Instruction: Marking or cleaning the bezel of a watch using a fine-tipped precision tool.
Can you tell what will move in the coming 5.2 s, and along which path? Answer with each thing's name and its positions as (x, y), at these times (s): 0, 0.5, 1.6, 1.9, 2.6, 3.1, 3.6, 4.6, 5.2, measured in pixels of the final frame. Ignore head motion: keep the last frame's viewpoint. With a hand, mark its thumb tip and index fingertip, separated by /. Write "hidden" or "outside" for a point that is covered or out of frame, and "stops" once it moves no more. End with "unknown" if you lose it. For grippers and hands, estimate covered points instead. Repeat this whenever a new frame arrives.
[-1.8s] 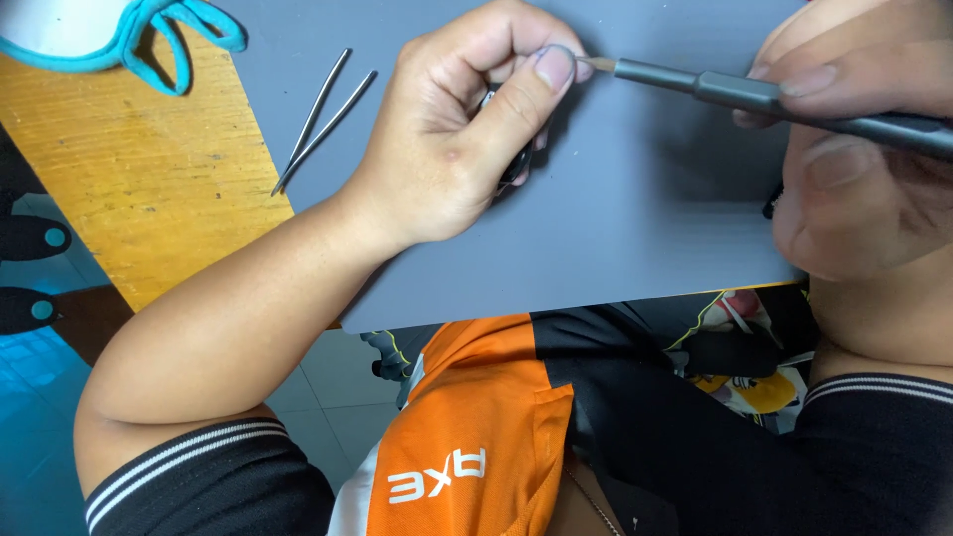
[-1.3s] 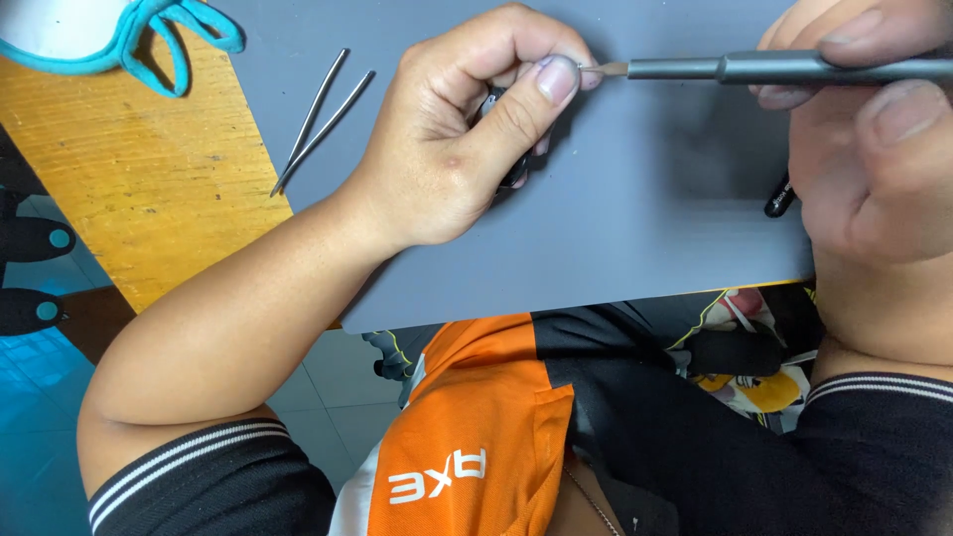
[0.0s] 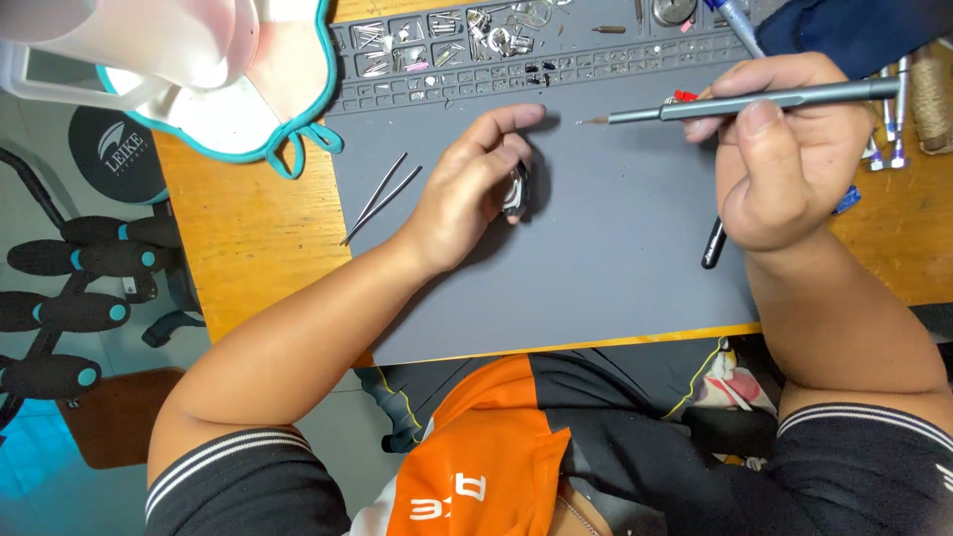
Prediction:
grey precision screwdriver: (742, 104) (778, 116) (623, 230) (623, 229) (624, 227) (639, 219) (644, 207) (633, 180) (636, 184)
black watch case with steel back: (515, 191) (536, 157) (519, 146) (524, 151) (528, 156) (526, 152) (520, 146) (508, 140) (508, 141)
left hand: (518, 159)/(544, 119) (542, 164)/(543, 129) (531, 142)/(545, 128) (538, 150)/(548, 134) (543, 155)/(552, 138) (543, 150)/(550, 132) (534, 143)/(540, 129) (525, 138)/(527, 121) (524, 138)/(528, 121)
right hand: (750, 108)/(726, 85) (793, 121)/(773, 95) (620, 249)/(616, 230) (620, 243)/(614, 228) (626, 238)/(614, 225) (620, 241)/(649, 226) (634, 233)/(672, 216) (652, 198)/(674, 161) (656, 202)/(677, 175)

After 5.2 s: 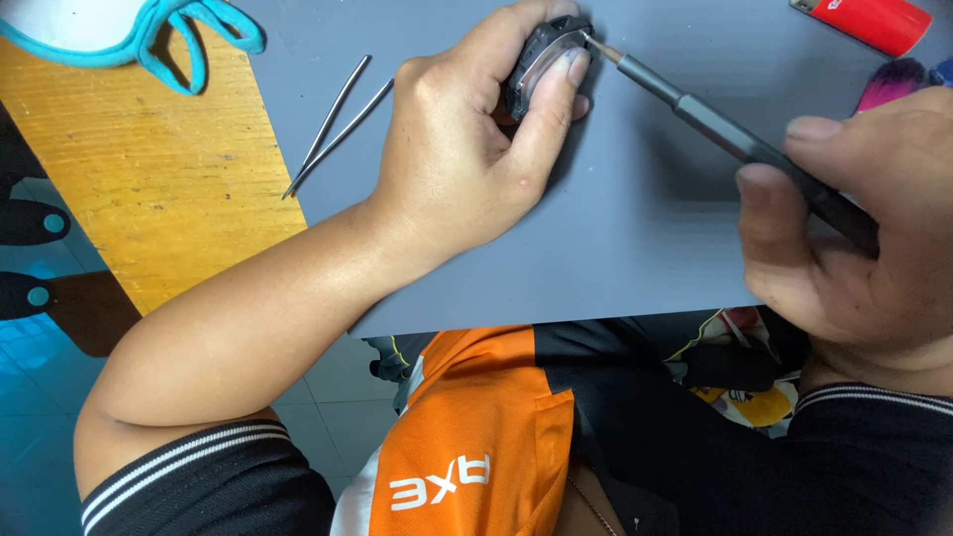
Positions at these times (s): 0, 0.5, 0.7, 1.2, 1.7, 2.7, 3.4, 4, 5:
grey precision screwdriver: (736, 138) (731, 132) (721, 139) (726, 137) (724, 133) (717, 127) (716, 130) (711, 125) (694, 122)
black watch case with steel back: (546, 65) (551, 63) (550, 66) (548, 67) (550, 65) (559, 62) (552, 66) (561, 62) (566, 49)
left hand: (576, 62)/(586, 27) (577, 66)/(590, 25) (576, 68)/(582, 26) (576, 68)/(585, 28) (579, 65)/(591, 26) (589, 63)/(595, 26) (585, 66)/(590, 28) (588, 60)/(596, 22) (595, 44)/(600, 16)
right hand: (764, 173)/(812, 132) (764, 164)/(780, 136) (729, 185)/(788, 117) (746, 173)/(793, 125) (768, 167)/(796, 109) (731, 167)/(765, 168) (678, 198)/(764, 175) (721, 166)/(768, 171) (718, 157)/(741, 140)

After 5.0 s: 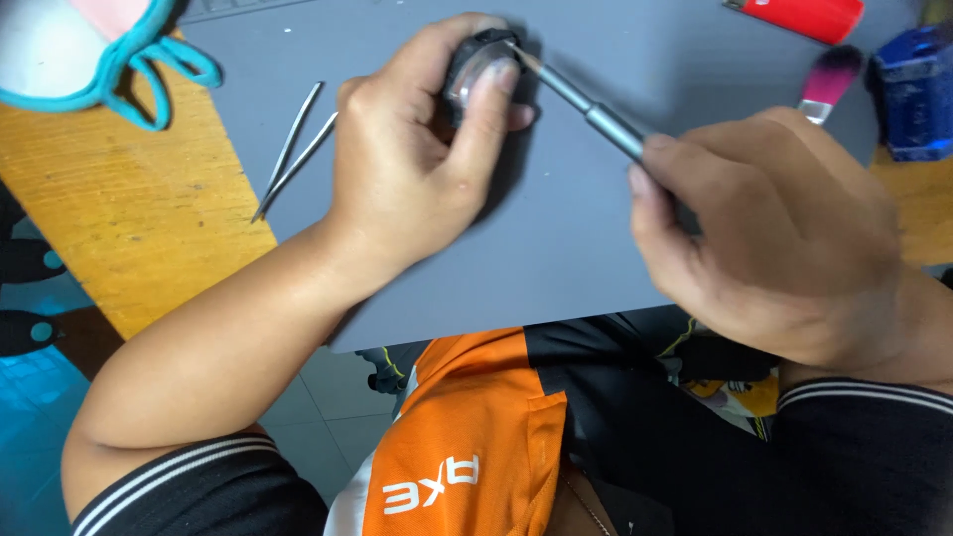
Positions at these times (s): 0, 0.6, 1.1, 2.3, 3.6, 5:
grey precision screwdriver: (616, 131) (553, 117) (544, 112) (562, 116) (577, 106) (580, 108)
black watch case with steel back: (482, 74) (444, 56) (440, 55) (456, 67) stops
left hand: (507, 68)/(511, 42) (464, 48)/(475, 27) (461, 49)/(482, 46) (477, 60)/(494, 49) (475, 61)/(495, 57) (479, 68)/(494, 51)
right hand: (644, 162)/(660, 145) (608, 139)/(637, 209) (580, 149)/(610, 174) (650, 131)/(661, 215) (565, 138)/(653, 168) (598, 140)/(673, 182)

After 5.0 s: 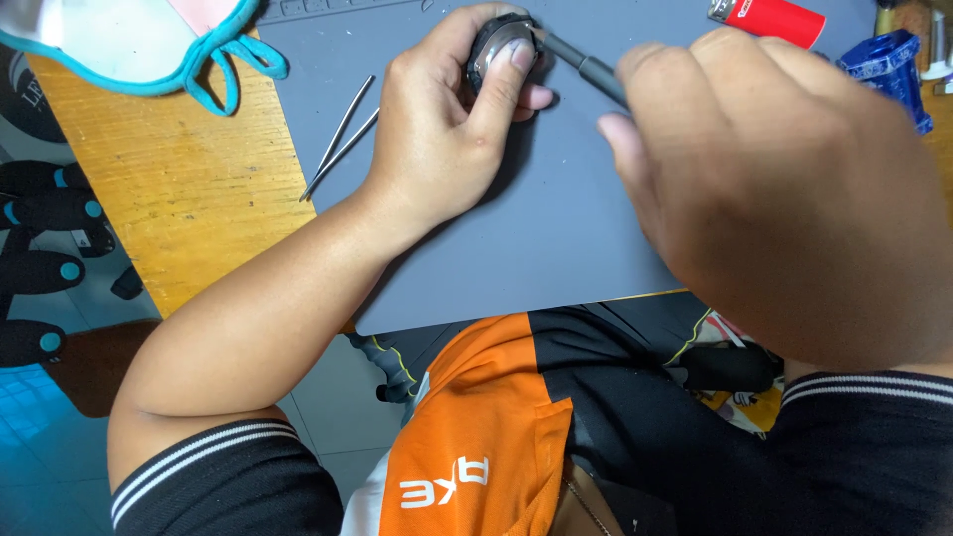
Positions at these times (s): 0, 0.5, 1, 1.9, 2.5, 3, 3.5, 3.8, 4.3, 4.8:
grey precision screwdriver: (605, 79) (625, 97) (637, 97) (637, 96) (628, 88) (638, 91) (648, 105) (728, 70) (791, 13) outside
black watch case with steel back: (502, 52) (508, 65) (516, 78) (515, 77) (512, 74) (513, 77) (514, 77) (461, 31) (553, 120) (560, 165)
left hand: (525, 47)/(534, 39) (534, 58)/(537, 25) (534, 56)/(533, 13) (534, 53)/(537, 23) (534, 52)/(537, 22) (538, 53)/(537, 21) (538, 55)/(536, 19) (471, 27)/outside (556, 119)/(541, 70) (561, 165)/(548, 149)
right hand: (618, 107)/(681, 136) (630, 140)/(664, 105) (647, 118)/(675, 94) (650, 119)/(675, 80) (637, 122)/(662, 86) (646, 111)/(668, 74) (656, 118)/(674, 80) (719, 151)/(725, 83) outside/(680, 9) unknown

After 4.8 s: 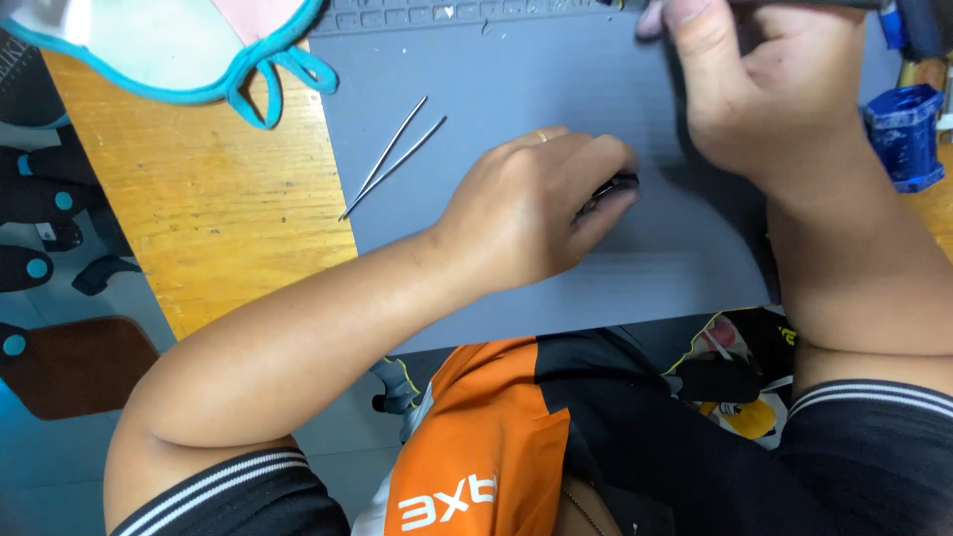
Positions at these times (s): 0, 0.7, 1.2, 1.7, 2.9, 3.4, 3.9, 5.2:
grey precision screwdriver: (820, 50) (746, 22) (883, 128) (826, 130) (871, 115) (952, 106) outside (901, 179)
black watch case with steel back: (608, 191) (602, 179) (608, 181) (608, 181) (608, 181) (611, 197) (606, 116) (622, 81)
left hand: (627, 195)/(615, 179) (634, 172)/(633, 126) (579, 70)/(627, 70) (601, 79)/(628, 87) (643, 150)/(644, 68) (620, 212)/(608, 170) (626, 139)/(620, 109) (598, 41)/(649, 40)

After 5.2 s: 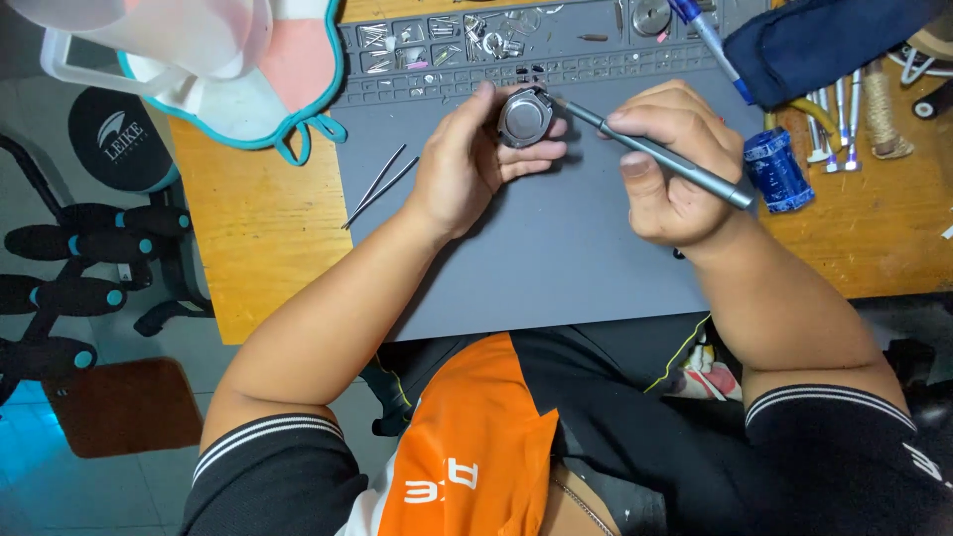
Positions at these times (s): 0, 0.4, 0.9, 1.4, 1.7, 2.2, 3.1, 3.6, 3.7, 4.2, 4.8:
grey precision screwdriver: (652, 152) (645, 156) (630, 162) (616, 164) (616, 165) (614, 166) (621, 163) (656, 142) (648, 138) (660, 131) (635, 137)
black watch case with steel back: (526, 118) (515, 113) (503, 111) (511, 114) (512, 116) (513, 118) (516, 121) (524, 127) (521, 125) (532, 133) (545, 149)
left hand: (489, 88)/(539, 91) (520, 114)/(529, 92) (518, 110)/(519, 79) (525, 117)/(524, 80) (527, 118)/(527, 85) (528, 122)/(528, 88) (530, 127)/(530, 91) (536, 133)/(537, 99) (536, 132)/(536, 99) (545, 136)/(556, 117) (555, 149)/(571, 139)
right hand: (630, 153)/(616, 121) (626, 161)/(614, 128) (609, 169)/(605, 133) (595, 174)/(590, 135) (592, 175)/(589, 135) (590, 177)/(587, 137) (596, 166)/(593, 133) (620, 140)/(632, 127) (637, 142)/(629, 122) (633, 136)/(794, 74) (634, 149)/(684, 129)

